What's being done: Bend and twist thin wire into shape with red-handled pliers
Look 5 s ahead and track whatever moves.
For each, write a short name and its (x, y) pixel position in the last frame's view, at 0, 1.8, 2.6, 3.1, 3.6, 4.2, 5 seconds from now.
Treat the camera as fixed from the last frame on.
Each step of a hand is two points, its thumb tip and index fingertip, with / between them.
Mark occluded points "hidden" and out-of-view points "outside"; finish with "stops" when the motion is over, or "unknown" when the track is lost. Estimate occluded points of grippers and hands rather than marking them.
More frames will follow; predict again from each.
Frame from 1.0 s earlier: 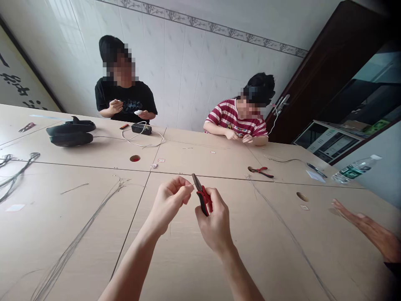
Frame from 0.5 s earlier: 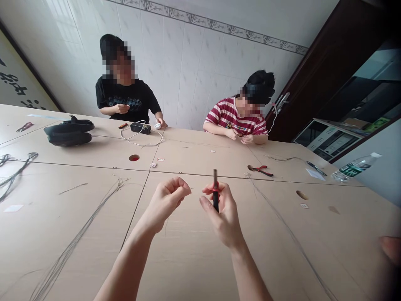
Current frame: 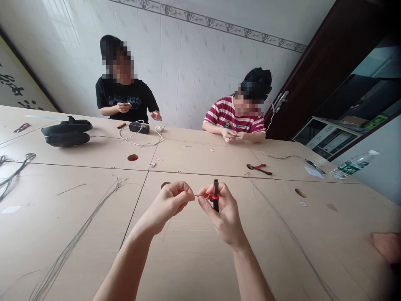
red and black pliers: (216, 196) (222, 195) (222, 200) (215, 208) (225, 207) (228, 207) (226, 209)
thin wire piece: (195, 196) hidden (197, 196) (189, 201) (197, 201) (206, 205) (205, 205)
left hand: (193, 195)/(188, 201) (157, 175)/(161, 157) (181, 187)/(189, 219) (147, 170)/(154, 168) (188, 183)/(200, 182) (204, 206)/(199, 214) (201, 199)/(196, 210)
right hand: (201, 198)/(206, 197) (212, 196)/(214, 196) (211, 199)/(214, 200) (205, 207)/(208, 207) (210, 205)/(215, 205) stops

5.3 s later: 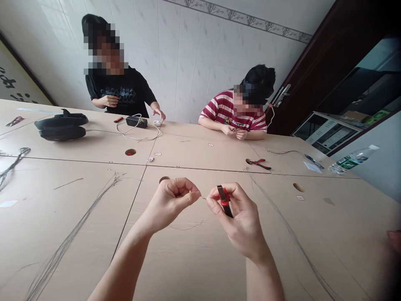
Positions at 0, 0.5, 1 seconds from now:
left hand: (200, 193)/(195, 203) (204, 204)/(203, 191) (203, 198)/(203, 201)

